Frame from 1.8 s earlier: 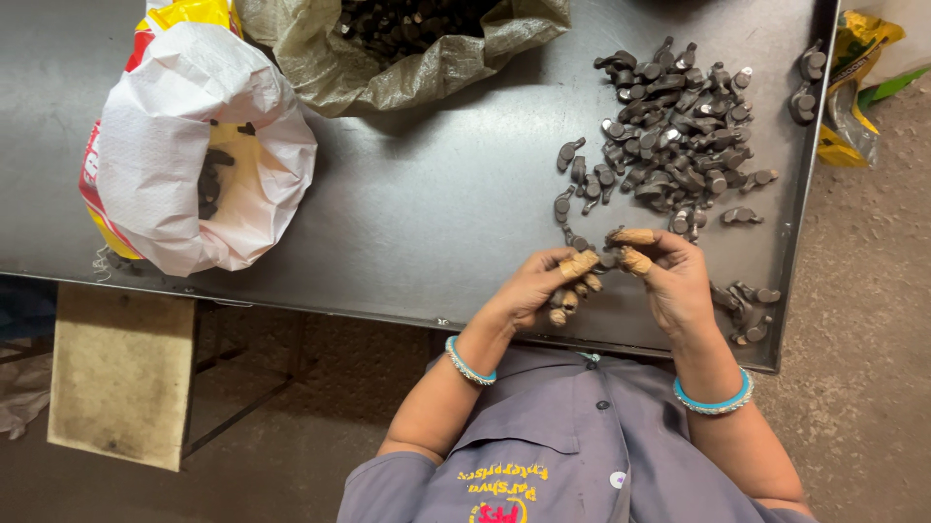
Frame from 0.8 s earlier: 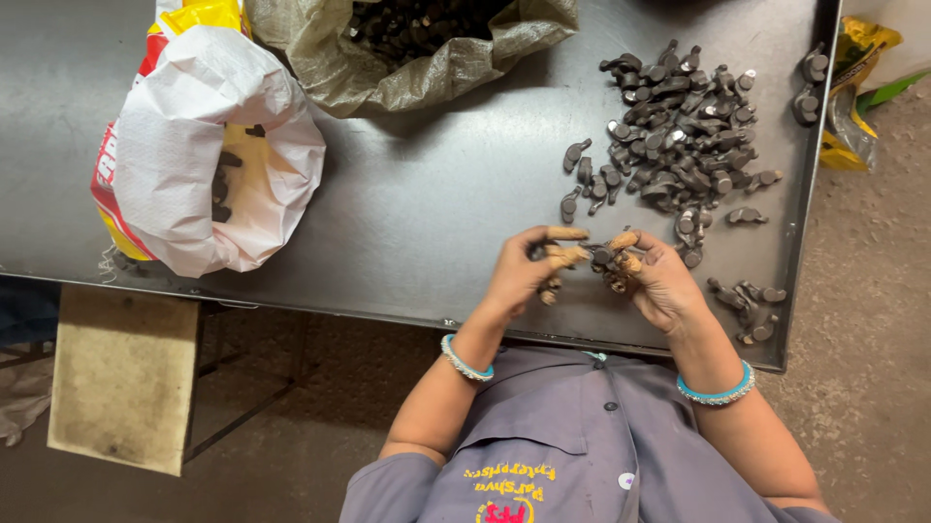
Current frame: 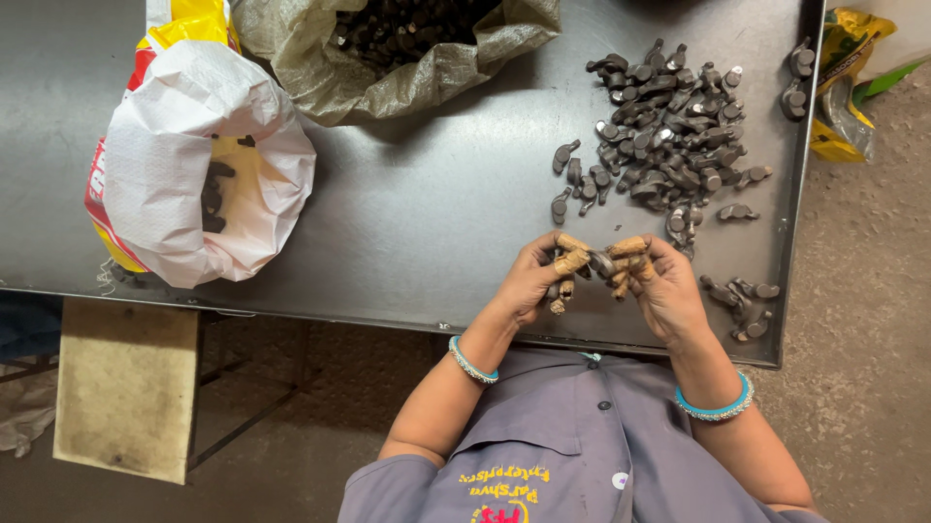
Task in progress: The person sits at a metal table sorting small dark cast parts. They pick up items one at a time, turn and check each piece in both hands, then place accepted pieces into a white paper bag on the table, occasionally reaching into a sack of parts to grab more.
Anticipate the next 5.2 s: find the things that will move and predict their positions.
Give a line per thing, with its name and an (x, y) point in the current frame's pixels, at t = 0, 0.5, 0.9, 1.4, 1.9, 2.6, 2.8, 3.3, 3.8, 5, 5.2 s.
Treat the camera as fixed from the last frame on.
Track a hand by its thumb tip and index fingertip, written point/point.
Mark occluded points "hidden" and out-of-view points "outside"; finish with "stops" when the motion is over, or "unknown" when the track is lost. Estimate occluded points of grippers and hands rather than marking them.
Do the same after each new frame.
handful of dark cast parts: (557, 288) (564, 284) (560, 298) (559, 302) (561, 310) (373, 231) (393, 238) (540, 272) (536, 274) (413, 104) (384, 63)
small dark cast part: (599, 263) (605, 250) (608, 259) (609, 262) (597, 257) (317, 173) hidden hidden hidden hidden hidden
small dark cast part: (559, 205) (559, 205) (559, 205) (559, 205) (559, 205) (559, 205) (559, 205) (575, 254) (561, 261) hidden hidden
left hand: (581, 257)/(580, 255) (579, 251)/(578, 258) (582, 258)/(593, 274) (586, 265)/(592, 280) (590, 276)/(602, 295) (338, 195)/(364, 194) (373, 193)/(381, 170) (565, 244)/(566, 241) (568, 258)/(562, 255) unknown
right hand: (633, 259)/(621, 249) (626, 260)/(625, 237) (633, 255)/(622, 239) (636, 259)/(624, 241) (614, 250)/(596, 237) (576, 244)/(581, 214) (542, 233)/(568, 198) (599, 262)/(589, 236) (589, 271)/(599, 229) (559, 174)/(552, 151) (562, 195)/(556, 170)

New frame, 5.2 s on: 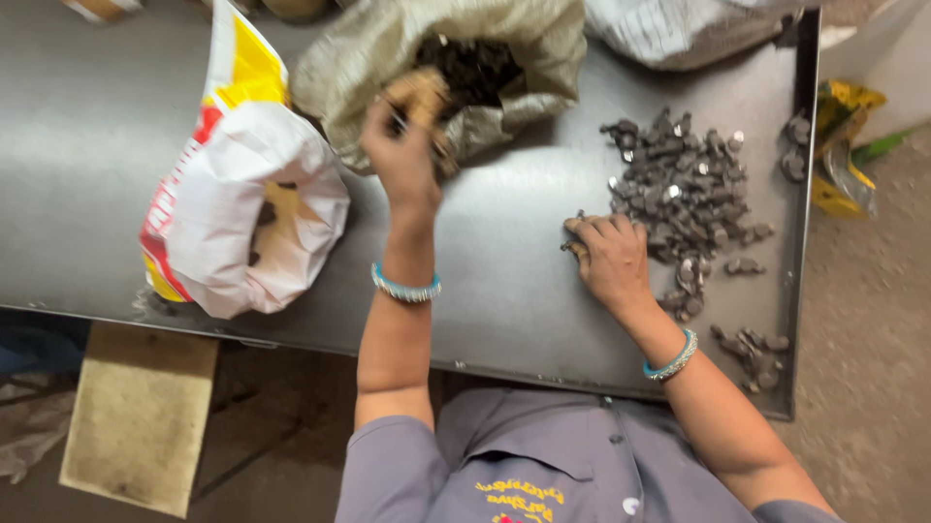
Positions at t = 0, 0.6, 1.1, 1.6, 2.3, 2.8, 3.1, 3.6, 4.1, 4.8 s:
handful of dark cast parts: (422, 128) (547, 319) (566, 330) (561, 325) (571, 334) (524, 313) (538, 326) (571, 347) (575, 346) (537, 318)
small dark cast part: hidden (591, 290) (610, 305) (605, 301) (604, 314) (549, 282) hidden hidden hidden hidden
small dark cast part: hidden hidden (611, 282) (611, 282) (611, 282) (618, 295) (621, 302) (621, 313) (619, 310) (561, 302)
left hand: (431, 81)/(424, 68) (566, 285)/(580, 274) (591, 294)/(590, 295) (582, 291)/(580, 294) (590, 291)/(602, 299) (537, 270)/(548, 272) (560, 288)/(571, 289) (601, 317)/(601, 325) (591, 297)/(599, 333) (552, 285)/(562, 291)
right hand: (577, 246)/(571, 223) (619, 310)/(626, 283) (630, 312)/(616, 299) (634, 322)/(636, 291) (626, 318)/(623, 303) (611, 294)/(597, 280) (635, 315)/(642, 294) (641, 321)/(637, 298) (635, 311)/(625, 302) (633, 288)/(625, 270)

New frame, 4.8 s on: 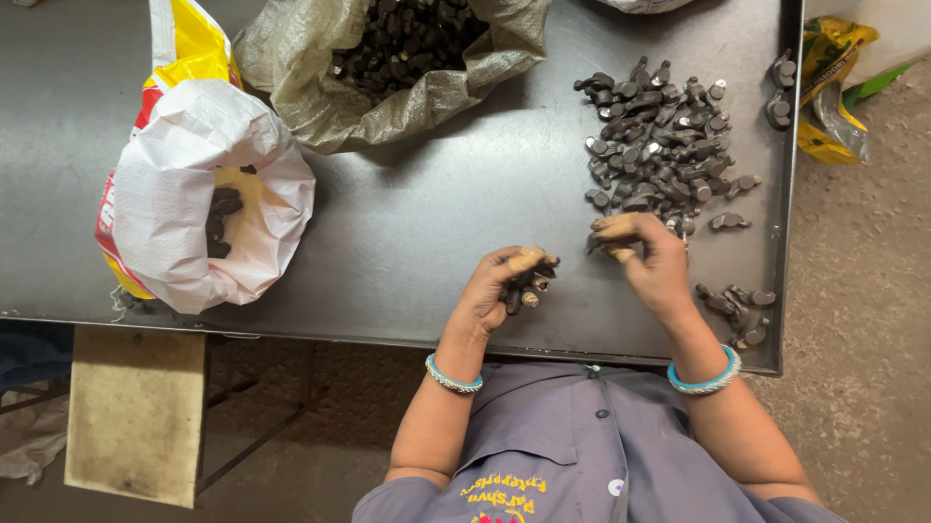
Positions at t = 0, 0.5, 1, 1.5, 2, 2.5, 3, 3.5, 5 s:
handful of dark cast parts: (519, 288) (557, 311) (555, 309) (557, 301) (468, 147) hidden hidden hidden hidden
small dark cast part: (598, 241) (609, 264) (598, 279) (592, 278) hidden hidden hidden hidden hidden
handful of dark cast parts: hidden hidden hidden hidden hidden (601, 237) (605, 264) (569, 271) (541, 278)
left hand: (533, 252)/(544, 257) (591, 282)/(588, 285) (575, 266)/(587, 277) (562, 247)/(580, 279) (427, 113)/(472, 121) (558, 209)/(551, 177) (580, 261)/(583, 257) (573, 238)/(587, 251) (570, 274)/(567, 267)
right hand: (615, 250)/(607, 232) (626, 271)/(633, 250) (622, 280)/(615, 261) (609, 275)/(599, 264) (597, 211)/(576, 189) (618, 235)/(628, 217) (630, 267)/(625, 245) (610, 265)/(612, 245) (618, 268)/(607, 266)

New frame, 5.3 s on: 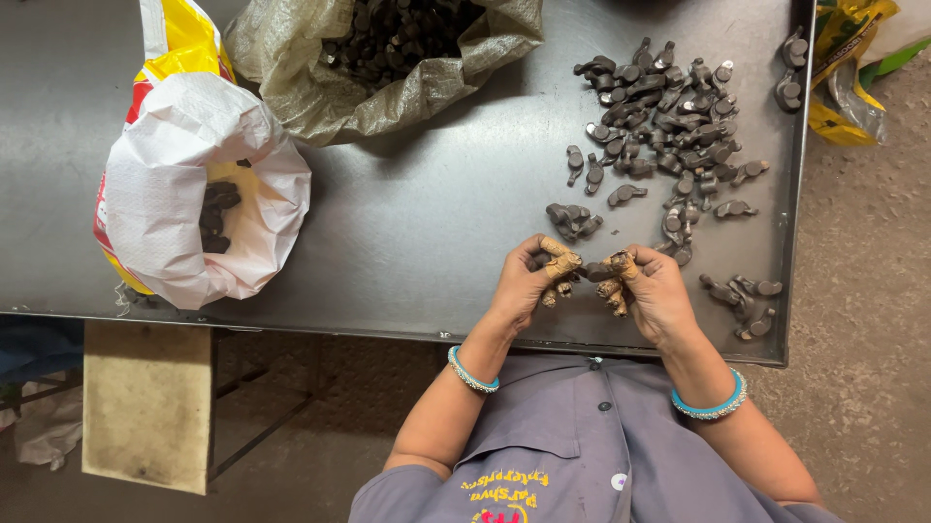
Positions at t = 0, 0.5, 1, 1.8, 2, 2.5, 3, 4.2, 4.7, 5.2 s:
handful of dark cast parts: (543, 267) (515, 271) (541, 272) (564, 296) (565, 296) (557, 281) (513, 253) hidden hidden hidden
small dark cast part: (594, 270) (527, 252) hidden hidden hidden hidden hidden hidden hidden hidden
small dark cast part: hidden hidden (608, 245) (609, 254) (604, 261) (576, 260) hidden hidden hidden hidden
left hand: (571, 258)/(566, 257) (514, 235)/(523, 247) (559, 253)/(567, 252) (577, 255)/(592, 274) (575, 254)/(592, 281) (559, 237)/(581, 249) (510, 204)/(549, 210) (535, 189)/(525, 174) (438, 132)/(436, 135) unknown
right hand: (622, 257)/(612, 266) (545, 225)/(549, 193) (623, 248)/(630, 225) (626, 252)/(617, 239) (627, 249)/(613, 245) (594, 271)/(592, 246) (597, 261)/(597, 235) (607, 256)/(607, 223) (592, 232)/(559, 202) (587, 228)/(555, 196)

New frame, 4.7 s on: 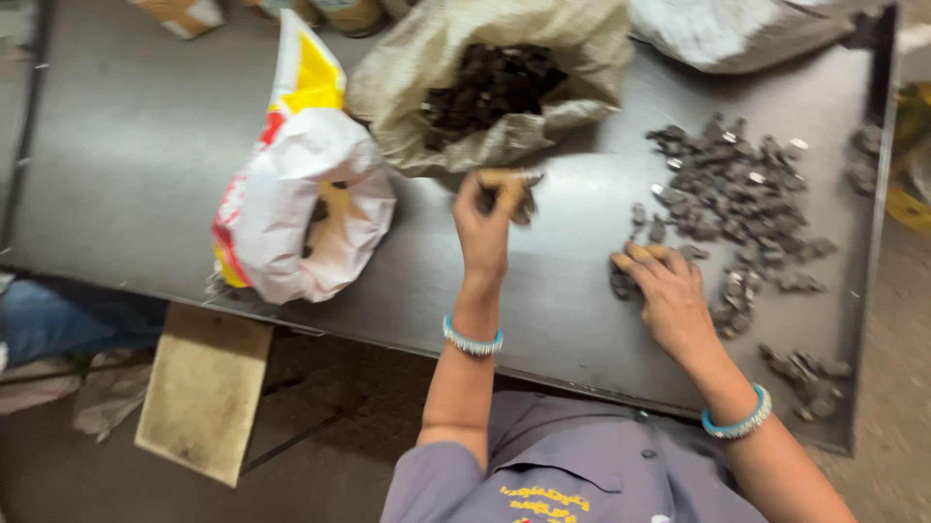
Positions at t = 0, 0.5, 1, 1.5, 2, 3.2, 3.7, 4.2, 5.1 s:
small dark cast part: hidden hidden (642, 301) (646, 315) (649, 310) (640, 306) (434, 249) hidden hidden
small dark cast part: hidden hidden (619, 276) (619, 276) (619, 276) (619, 276) (619, 276) (625, 278) (656, 300)
right hand: (650, 288)/(620, 255) (644, 283)/(616, 249) (654, 312)/(669, 287) (669, 308)/(662, 296) (675, 300)/(666, 303) (660, 311)/(657, 290) (635, 303)/(647, 274) (623, 293)/(637, 270) (673, 305)/(657, 293)

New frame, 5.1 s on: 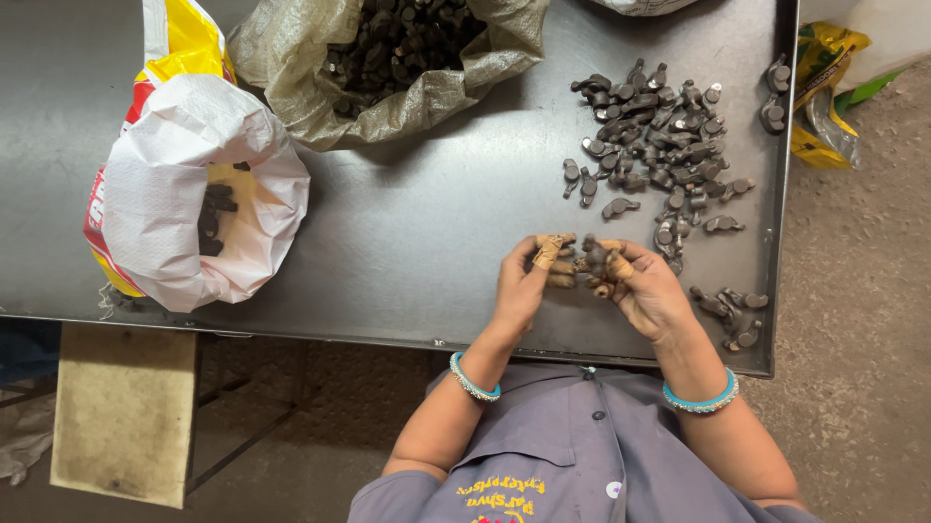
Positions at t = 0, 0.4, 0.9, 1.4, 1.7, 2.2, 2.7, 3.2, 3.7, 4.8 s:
small dark cast part: hidden hidden (619, 247) (594, 249) (594, 259) (582, 279) hidden hidden hidden hidden
small dark cast part: hidden hidden hidden (573, 222) (573, 222) (573, 222) (573, 222) (582, 262) (463, 244) hidden
small dark cast part: hidden hidden hidden hidden hidden (588, 244) (588, 244) (604, 265) (583, 264) (605, 257)
left hand: (552, 249)/(566, 242) (568, 229)/(570, 214) (592, 220)/(596, 174) (579, 270)/(570, 261) (572, 267)/(568, 270) (564, 259)/(579, 282) (559, 236)/(554, 212) (573, 254)/(573, 249) (451, 256)/(453, 254) (547, 253)/(556, 254)
right hand: (609, 256)/(593, 247) (615, 223)/(606, 204) (642, 254)/(659, 236) (617, 257)/(625, 236) (615, 265)/(610, 245) (606, 276)/(601, 262) (584, 258)/(600, 223) (610, 277)/(628, 250) (590, 284)/(599, 249) (623, 261)/(609, 249)

